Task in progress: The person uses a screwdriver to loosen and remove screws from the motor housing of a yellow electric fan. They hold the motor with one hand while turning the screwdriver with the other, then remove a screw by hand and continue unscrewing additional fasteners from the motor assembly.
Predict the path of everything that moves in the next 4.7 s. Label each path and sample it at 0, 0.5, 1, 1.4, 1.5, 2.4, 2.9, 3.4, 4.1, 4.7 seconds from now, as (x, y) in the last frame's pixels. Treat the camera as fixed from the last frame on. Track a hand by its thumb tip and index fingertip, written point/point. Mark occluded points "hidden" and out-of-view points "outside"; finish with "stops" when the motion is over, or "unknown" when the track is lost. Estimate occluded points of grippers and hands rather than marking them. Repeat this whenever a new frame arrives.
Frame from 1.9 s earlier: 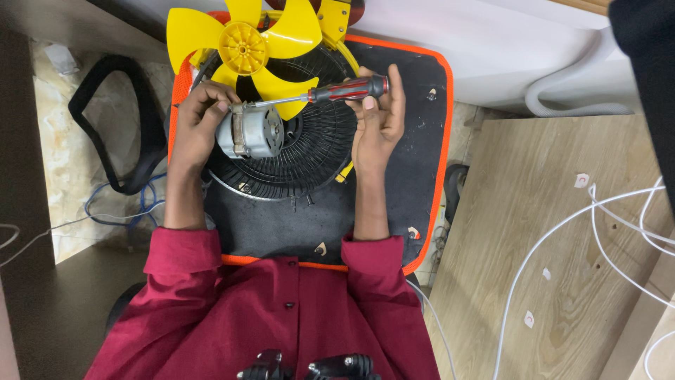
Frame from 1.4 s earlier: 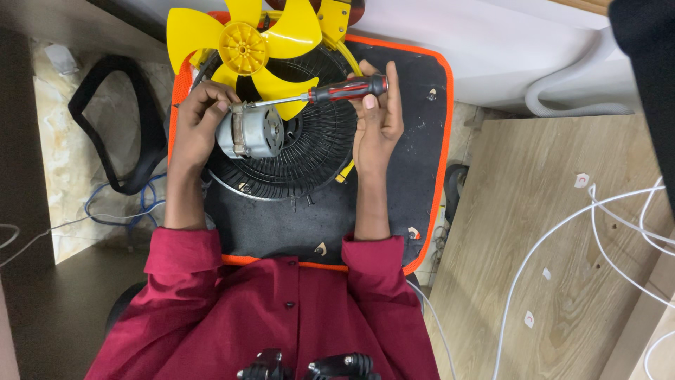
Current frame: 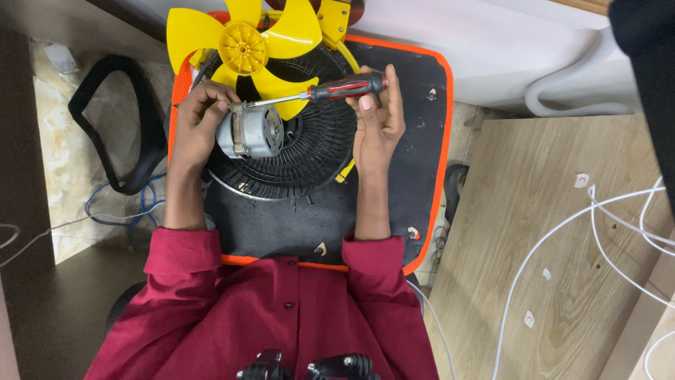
right hand: (365, 96)/(389, 64) (368, 94)/(390, 66) (366, 97)/(387, 69) (364, 100)/(391, 72) (365, 101)/(387, 75) (369, 95)/(387, 75) (365, 99)/(387, 73) (361, 101)/(385, 78) (365, 95)/(388, 69) (364, 97)/(387, 69)

